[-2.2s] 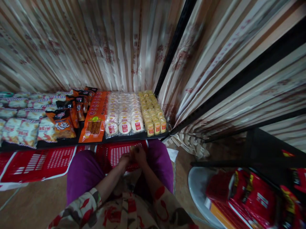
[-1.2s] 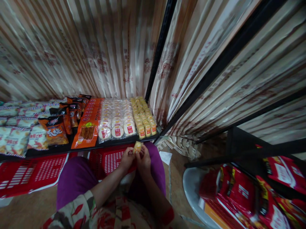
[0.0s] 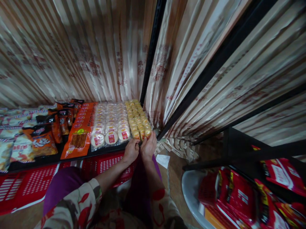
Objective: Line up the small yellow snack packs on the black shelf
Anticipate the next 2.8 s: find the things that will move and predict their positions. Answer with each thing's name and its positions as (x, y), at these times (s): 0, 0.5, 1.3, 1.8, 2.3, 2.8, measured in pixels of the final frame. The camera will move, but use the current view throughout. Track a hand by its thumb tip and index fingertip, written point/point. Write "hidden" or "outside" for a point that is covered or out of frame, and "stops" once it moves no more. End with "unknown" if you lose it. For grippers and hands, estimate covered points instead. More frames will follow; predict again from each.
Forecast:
right hand: (147, 138)/(151, 131) (146, 135)/(152, 128) (142, 133)/(150, 127) (141, 132)/(150, 127) (147, 135)/(153, 129) (149, 135)/(154, 129)

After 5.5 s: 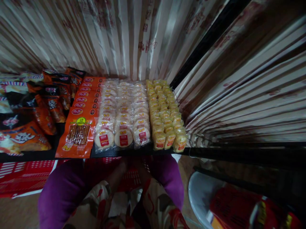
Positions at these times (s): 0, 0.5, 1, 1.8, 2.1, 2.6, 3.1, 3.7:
small yellow snack pack: hidden hidden (125, 165) (169, 160) (176, 152) (172, 149) (171, 146) (170, 150)

